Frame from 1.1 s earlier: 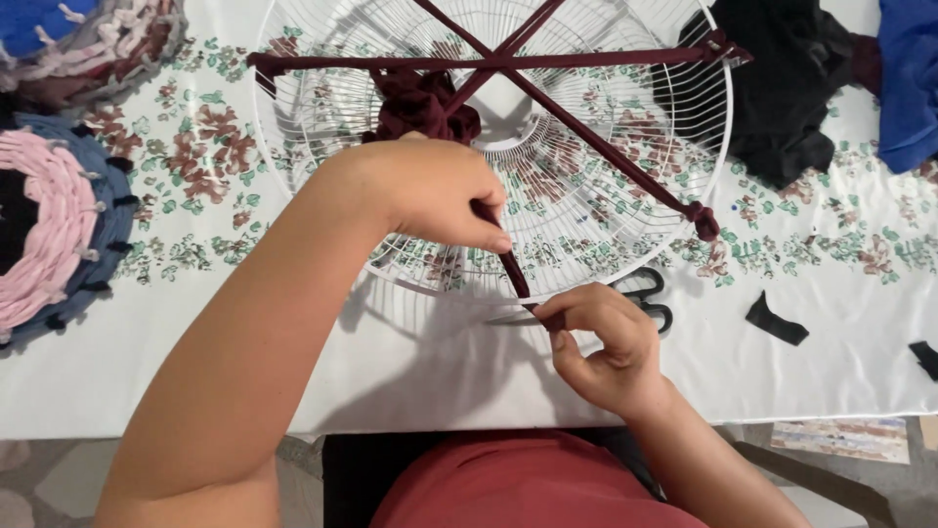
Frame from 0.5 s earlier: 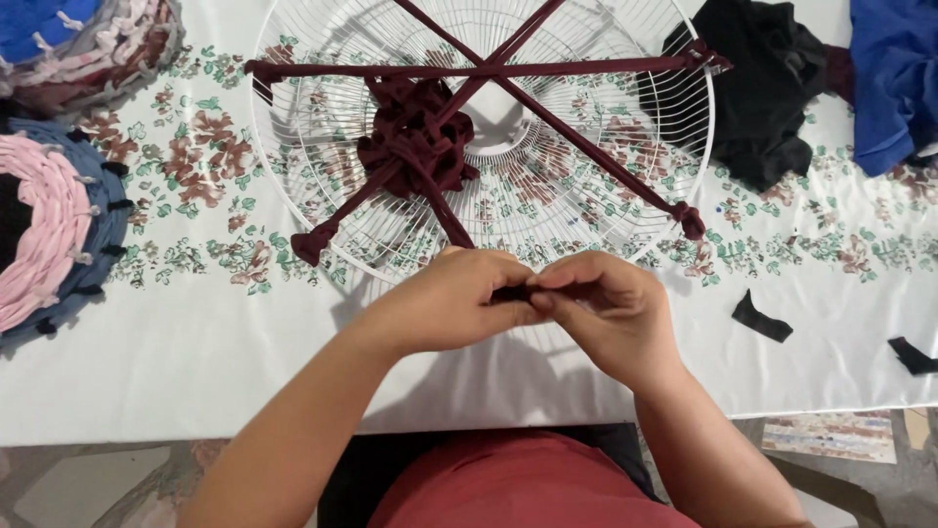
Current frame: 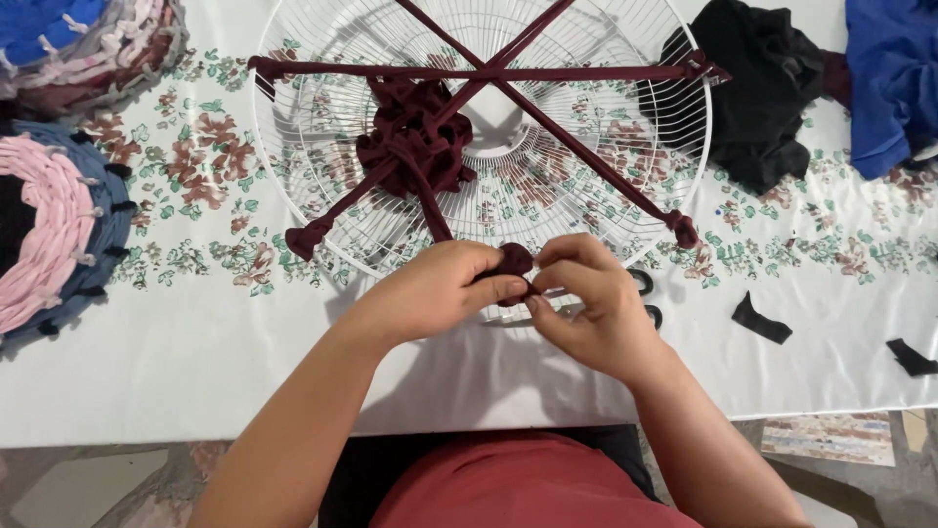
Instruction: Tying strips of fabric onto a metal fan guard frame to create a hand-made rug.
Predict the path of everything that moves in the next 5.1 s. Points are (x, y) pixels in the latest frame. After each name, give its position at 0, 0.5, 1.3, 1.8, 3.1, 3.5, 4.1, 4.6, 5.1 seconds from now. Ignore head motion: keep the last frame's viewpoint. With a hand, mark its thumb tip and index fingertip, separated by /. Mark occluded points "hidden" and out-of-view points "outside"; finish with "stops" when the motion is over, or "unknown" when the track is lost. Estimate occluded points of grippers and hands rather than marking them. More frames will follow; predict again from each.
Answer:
white wire fan guard: (484, 114) (484, 114) (484, 114) (484, 114) (484, 114) (484, 114) (492, 118) (521, 111) (513, 103)
long maroon fabric strip: (506, 264) (503, 281) (509, 283) (504, 282) (501, 299) (509, 298) (486, 226) (532, 207) (541, 189)
left hand: (518, 288)/(488, 307) (516, 301)/(496, 321) (519, 297)/(517, 284) (522, 286)/(517, 300) (522, 332)/(536, 324) (522, 320)/(523, 308) (505, 178)/(519, 160) (500, 222)/(510, 206) (510, 201)/(511, 200)
right hand: (531, 298)/(537, 293) (533, 290)/(539, 293) (540, 282)/(535, 287) (540, 285)/(536, 277) (526, 326)/(527, 332) (537, 359)/(537, 363) (493, 271)/(454, 277) (577, 320)/(600, 298) (490, 293)/(464, 277)

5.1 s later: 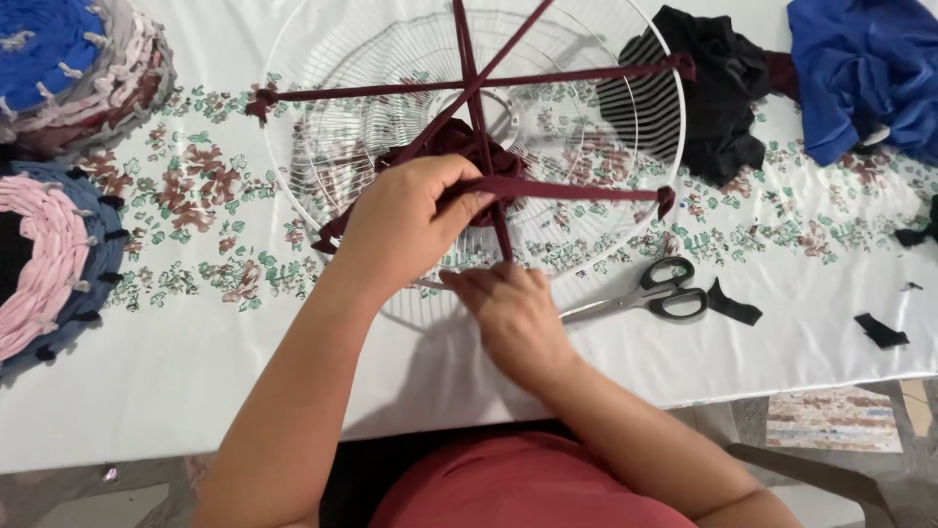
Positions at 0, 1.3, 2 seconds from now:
long maroon fabric strip: (506, 188) (493, 191) (482, 232)
left hand: (478, 201)/(480, 200) (496, 229)/(506, 254) (478, 318)/(489, 312)
right hand: (471, 293)/(446, 279) (525, 278)/(516, 270) (545, 270)/(528, 264)

